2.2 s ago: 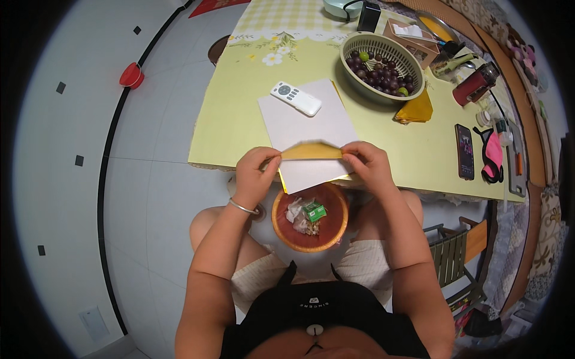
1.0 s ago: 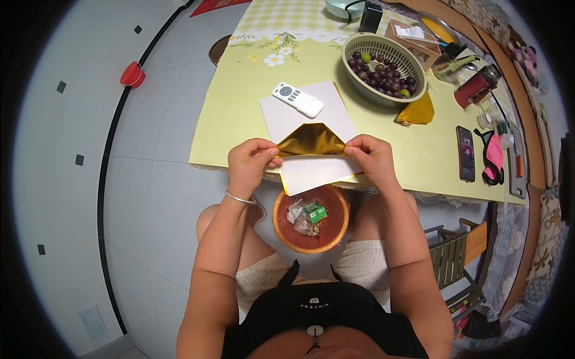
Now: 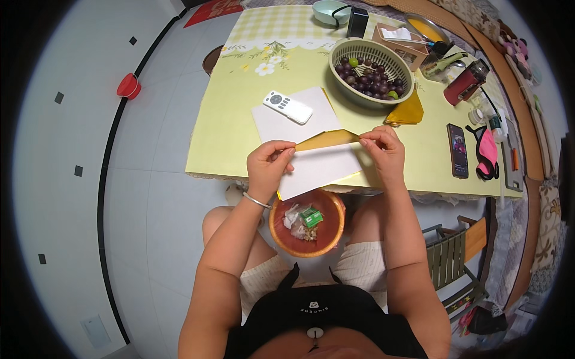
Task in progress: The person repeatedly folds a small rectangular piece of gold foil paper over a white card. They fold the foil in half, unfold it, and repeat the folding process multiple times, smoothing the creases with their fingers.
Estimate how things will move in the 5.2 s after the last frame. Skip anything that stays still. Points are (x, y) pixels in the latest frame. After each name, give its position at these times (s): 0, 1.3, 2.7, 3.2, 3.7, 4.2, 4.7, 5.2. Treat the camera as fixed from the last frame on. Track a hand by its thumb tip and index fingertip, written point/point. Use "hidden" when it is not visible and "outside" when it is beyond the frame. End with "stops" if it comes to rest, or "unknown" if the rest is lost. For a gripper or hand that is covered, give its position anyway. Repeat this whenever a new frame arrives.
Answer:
folded gold foil paper: (327, 139) (409, 108) stops
gold foil sheet with white backing: (305, 151) (305, 151) (305, 151) (313, 140) (307, 138) (297, 136) (292, 132) (296, 146)
left hand: (291, 151)/(293, 146) (286, 161)/(289, 155) (304, 181)/(304, 175) (307, 186)/(307, 179) (305, 191)/(305, 185) (302, 183)/(297, 181) (302, 187)/(300, 185) (288, 155)/(286, 158)
right hand: (363, 142)/(363, 137) (402, 116)/(395, 119) (424, 118)/(427, 113) (417, 115)/(423, 112) (406, 116)/(407, 110) (339, 145)/(337, 135) (313, 130)/(308, 112) (345, 151)/(340, 141)

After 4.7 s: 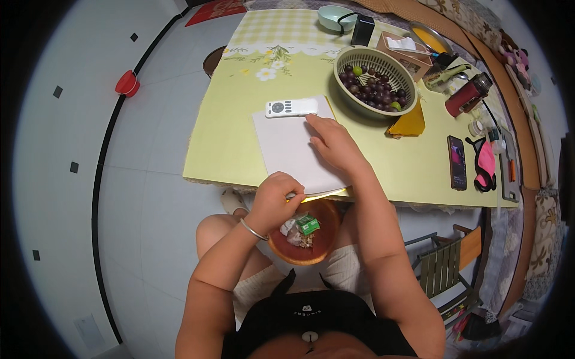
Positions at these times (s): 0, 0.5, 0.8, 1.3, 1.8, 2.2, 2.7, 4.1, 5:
gold foil sheet with white backing: (300, 148) (308, 157) (304, 145) (300, 144) (300, 143) (298, 142) (300, 145) (304, 146) (307, 152)
left hand: (301, 196)/(299, 194) (288, 163)/(286, 166) (278, 160)/(262, 138) (268, 157)/(265, 143) (282, 165)/(286, 149) (310, 197)/(305, 155) (298, 202)/(277, 162) (264, 148)/(264, 144) (273, 164)/(265, 168)
right hand: (313, 138)/(309, 120) (345, 161)/(340, 151) (342, 140)/(345, 141) (338, 135)/(342, 133) (336, 136)/(340, 136) (319, 153)/(319, 136) (321, 175)/(332, 138) (339, 130)/(334, 124) (343, 141)/(345, 144)

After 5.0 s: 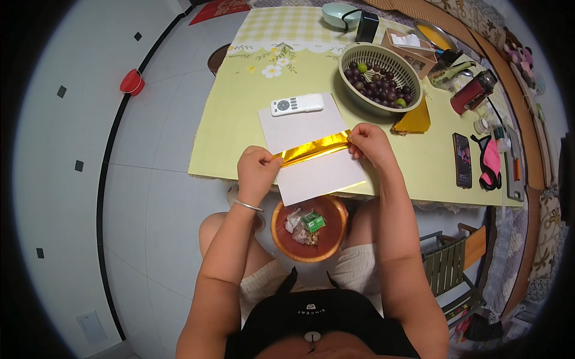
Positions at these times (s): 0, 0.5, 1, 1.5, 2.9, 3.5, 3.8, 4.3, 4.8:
gold foil sheet with white backing: (313, 149) (312, 151) (309, 152) (317, 150) (302, 152) (307, 146) (298, 134) (275, 162) (301, 161)
left hand: (278, 161)/(270, 165) (278, 164)/(270, 165) (291, 163)/(307, 153) (321, 179)/(315, 144) (277, 162)/(277, 162) (299, 151)/(301, 145) (280, 133)/(286, 126) (258, 153)/(257, 148) (286, 165)/(295, 161)
right hand: (349, 138)/(351, 141) (350, 146)/(355, 146) (324, 163)/(316, 143) (316, 181)/(319, 146) (325, 163)/(324, 133) (322, 140)/(317, 134) (338, 131)/(352, 95) (338, 161)/(337, 112) (355, 172)/(333, 161)

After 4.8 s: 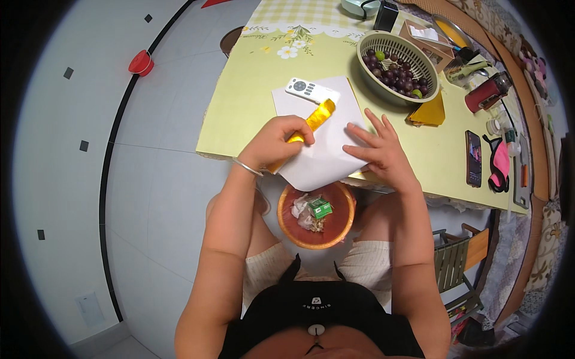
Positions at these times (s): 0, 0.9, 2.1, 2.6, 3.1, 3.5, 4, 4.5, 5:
gold foil sheet with white backing: (314, 144) (320, 149) (323, 140) stops
left hand: (299, 146)/(308, 143) (302, 189)/(311, 171) (293, 142)/(290, 127) (334, 178)/(320, 135) (330, 174)/(319, 131) (333, 181)/(333, 140) (328, 187)/(316, 137) (331, 206)/(330, 157) (301, 163)/(301, 149)
right hand: (369, 159)/(347, 146) (363, 183)/(350, 173) (354, 131)/(362, 131) (356, 131)/(364, 134) (355, 130)/(364, 134) (355, 131)/(360, 115) (324, 176)/(337, 135) unknown

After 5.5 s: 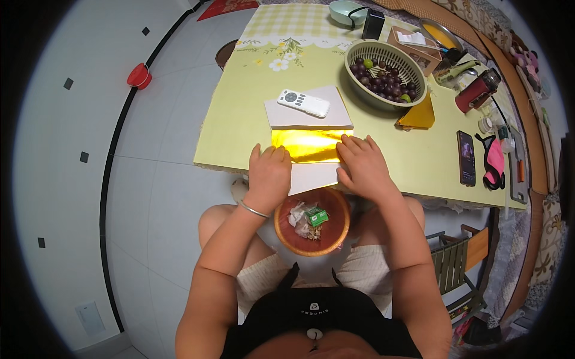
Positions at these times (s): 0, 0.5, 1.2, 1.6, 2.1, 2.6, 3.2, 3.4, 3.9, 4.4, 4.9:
gold foil sheet with white backing: (313, 145) (308, 153) (314, 156) (312, 155) (311, 156) (309, 161) (311, 156) (310, 153) stops
left hand: (284, 166)/(286, 154) (318, 186)/(318, 171) (319, 172)/(311, 174) (316, 169)/(309, 173) (316, 170)/(310, 174) (282, 180)/(289, 170) (293, 183)/(301, 174) (294, 184)/(303, 176) (294, 164)/(293, 156) (291, 156)/(288, 139) (291, 154)/(288, 137)
right hand: (342, 169)/(342, 146) (343, 190)/(337, 166) (334, 162)/(337, 152) (322, 197)/(319, 160) (322, 208)/(320, 160) (328, 212)/(305, 177) (332, 178)/(328, 167) (318, 174)/(326, 164) (309, 175)/(320, 163) (317, 167)/(321, 159) (317, 168)/(308, 148)

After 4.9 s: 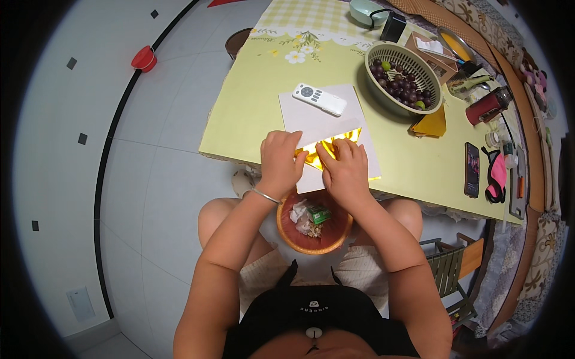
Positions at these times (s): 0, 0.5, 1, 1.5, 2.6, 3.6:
gold foil sheet with white backing: (318, 151) (318, 150) (327, 154) (329, 156) (329, 154) (324, 157)
left hand: (302, 150)/(301, 133) (304, 181)/(311, 159) (306, 161)/(305, 143) (318, 160)/(321, 144) (323, 212)/(325, 160) (311, 175)/(319, 149)
right hand: (327, 167)/(320, 145) (326, 167)/(319, 145) (345, 148)/(338, 116) (343, 151)/(329, 132) (337, 167)/(342, 127) (324, 177)/(326, 140)

